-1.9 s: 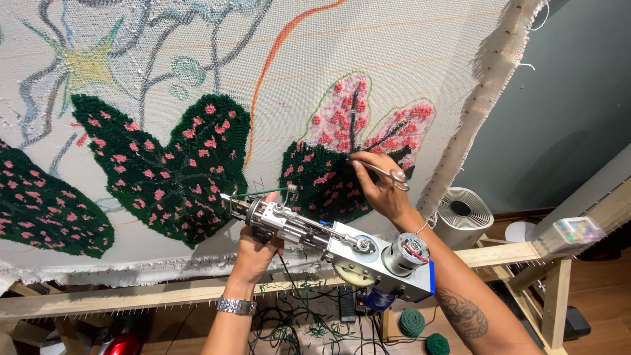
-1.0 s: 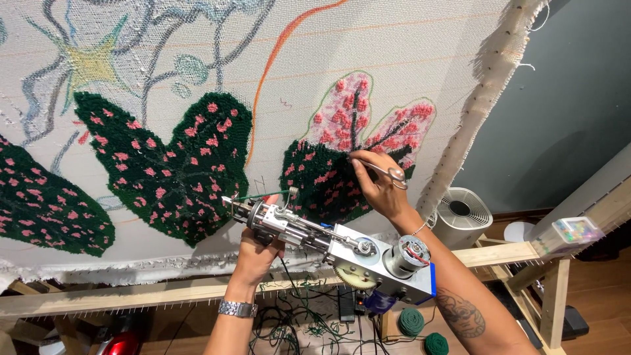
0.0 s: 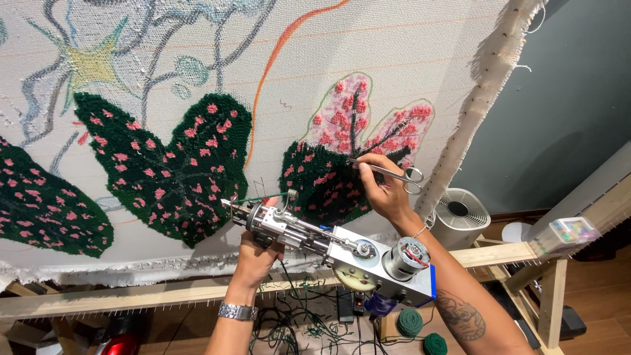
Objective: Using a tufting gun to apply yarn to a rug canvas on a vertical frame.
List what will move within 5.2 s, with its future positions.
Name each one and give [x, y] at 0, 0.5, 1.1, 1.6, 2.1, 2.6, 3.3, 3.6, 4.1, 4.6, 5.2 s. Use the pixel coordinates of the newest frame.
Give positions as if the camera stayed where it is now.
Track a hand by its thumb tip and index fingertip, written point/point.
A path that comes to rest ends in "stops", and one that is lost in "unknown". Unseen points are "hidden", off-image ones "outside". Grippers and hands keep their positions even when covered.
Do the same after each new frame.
silver and blue tufting gun: [345, 254] [345, 255] [347, 257] [347, 258] [347, 258] [344, 258] [338, 262] stops
small metal scissors: [392, 175] [390, 173] [382, 172] [387, 173] [385, 172] [388, 184] [354, 178] [363, 177] [390, 182] [386, 185] [379, 184]
left hand: [287, 239]/[276, 201] [289, 238]/[276, 202] [288, 241]/[277, 205] [290, 241]/[278, 204] [288, 241]/[276, 205] [286, 239]/[275, 205] [280, 246]/[269, 209] [280, 246]/[268, 210] stops
right hand: [362, 167]/[360, 161] [362, 165]/[360, 157] [357, 164]/[356, 156] [359, 164]/[358, 157] [357, 164]/[356, 156] [360, 175]/[359, 169] [339, 171]/[346, 171] [344, 176]/[346, 179] [381, 173]/[363, 180] [368, 175]/[358, 170] [358, 171]/[352, 166]

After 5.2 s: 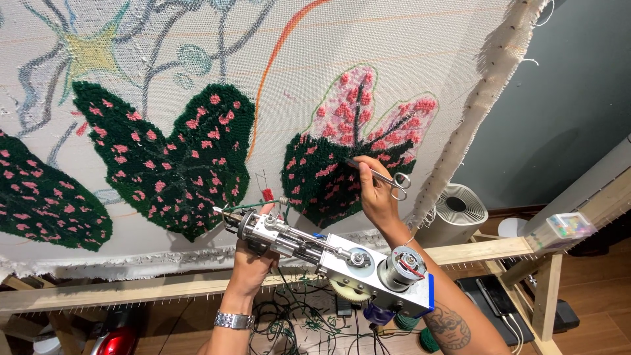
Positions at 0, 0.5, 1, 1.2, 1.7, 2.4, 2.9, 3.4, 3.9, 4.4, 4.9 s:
silver and blue tufting gun: [340, 259] [341, 260] [337, 260] [337, 260] [335, 258] [304, 234] [293, 218] [384, 198] [417, 193] [454, 208] [475, 227]
small metal scissors: [384, 178] [383, 182] [368, 161] [364, 159] [380, 180] [401, 258] [392, 258] [405, 262] stops
left hand: [282, 245]/[269, 208] [282, 244]/[270, 209] [280, 245]/[268, 209] [280, 246]/[268, 210] [280, 245]/[267, 209] [263, 237]/[241, 201] [249, 233]/[223, 199] [314, 205]/[312, 202] [354, 213]/[352, 216] [381, 224]/[380, 222] [409, 230]/[407, 229]
right hand: [362, 166]/[356, 160] [363, 166]/[355, 160] [347, 168]/[352, 168] [346, 163]/[351, 165] [353, 184]/[356, 188] [409, 265]/[409, 261] [396, 256]/[402, 249] [421, 246]/[414, 240] [456, 246]/[442, 236] [486, 267]/[472, 255] [503, 292]/[494, 275]

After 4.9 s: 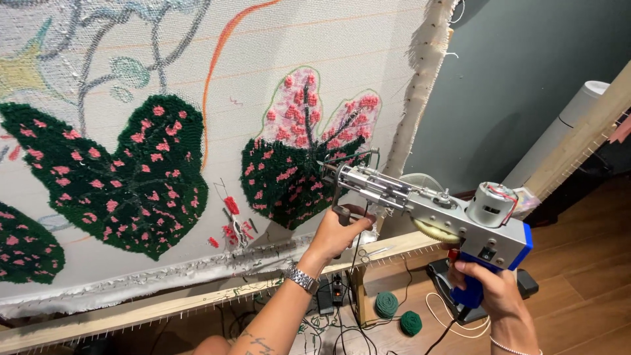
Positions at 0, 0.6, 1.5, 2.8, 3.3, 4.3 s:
silver and blue tufting gun: [429, 209] [413, 204] [405, 205] [400, 203] [399, 205] [406, 208]
left hand: [370, 220]/[369, 220] [358, 214]/[360, 216] [355, 213]/[354, 213] [354, 211]/[352, 213] [354, 211]/[353, 212] [355, 214]/[357, 217]
right hand: [460, 266]/[452, 251] [443, 258]/[442, 258] [435, 261]/[437, 258] [429, 265]/[426, 257] [426, 267]/[425, 258] [435, 269]/[434, 262]

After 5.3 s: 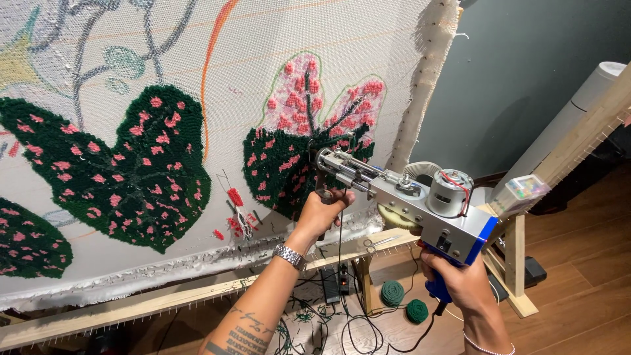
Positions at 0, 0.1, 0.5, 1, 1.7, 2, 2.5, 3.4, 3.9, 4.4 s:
silver and blue tufting gun: [394, 193] [392, 193] [390, 191] [396, 187] [428, 200] [425, 199] [412, 196] [395, 186] [393, 186] [402, 185]
left hand: [354, 196]/[352, 203] [353, 194]/[352, 198] [352, 190]/[348, 189] [352, 187]/[349, 182] [372, 204]/[370, 188] [369, 205]/[376, 197] [358, 206]/[365, 202] [354, 193]/[351, 196] [353, 191]/[352, 188] [357, 194]/[356, 185]
right hand: [426, 254]/[426, 245] [424, 254]/[423, 245] [424, 251]/[422, 240] [426, 246]/[422, 236] [463, 264]/[468, 249] [460, 263]/[464, 246] [447, 258]/[446, 249] [426, 248]/[426, 235] [422, 248]/[420, 236] [432, 248]/[431, 235]

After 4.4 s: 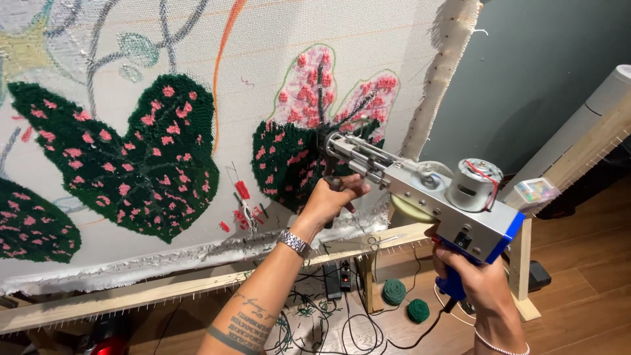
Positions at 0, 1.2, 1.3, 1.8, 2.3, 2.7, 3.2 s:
silver and blue tufting gun: [412, 185] [442, 197] [449, 195] [464, 199] [456, 198] [434, 201] [434, 199]
left hand: [365, 192]/[365, 183] [379, 196]/[385, 189] [379, 193]/[389, 190] [336, 158]/[353, 161] [344, 194]/[351, 186] [372, 203]/[379, 195] [373, 197]/[378, 201]
right hand: [440, 251]/[440, 237] [473, 264]/[472, 244] [481, 263]/[477, 243] [495, 264]/[487, 242] [488, 264]/[481, 247] [472, 261]/[461, 241] [469, 256]/[461, 243]

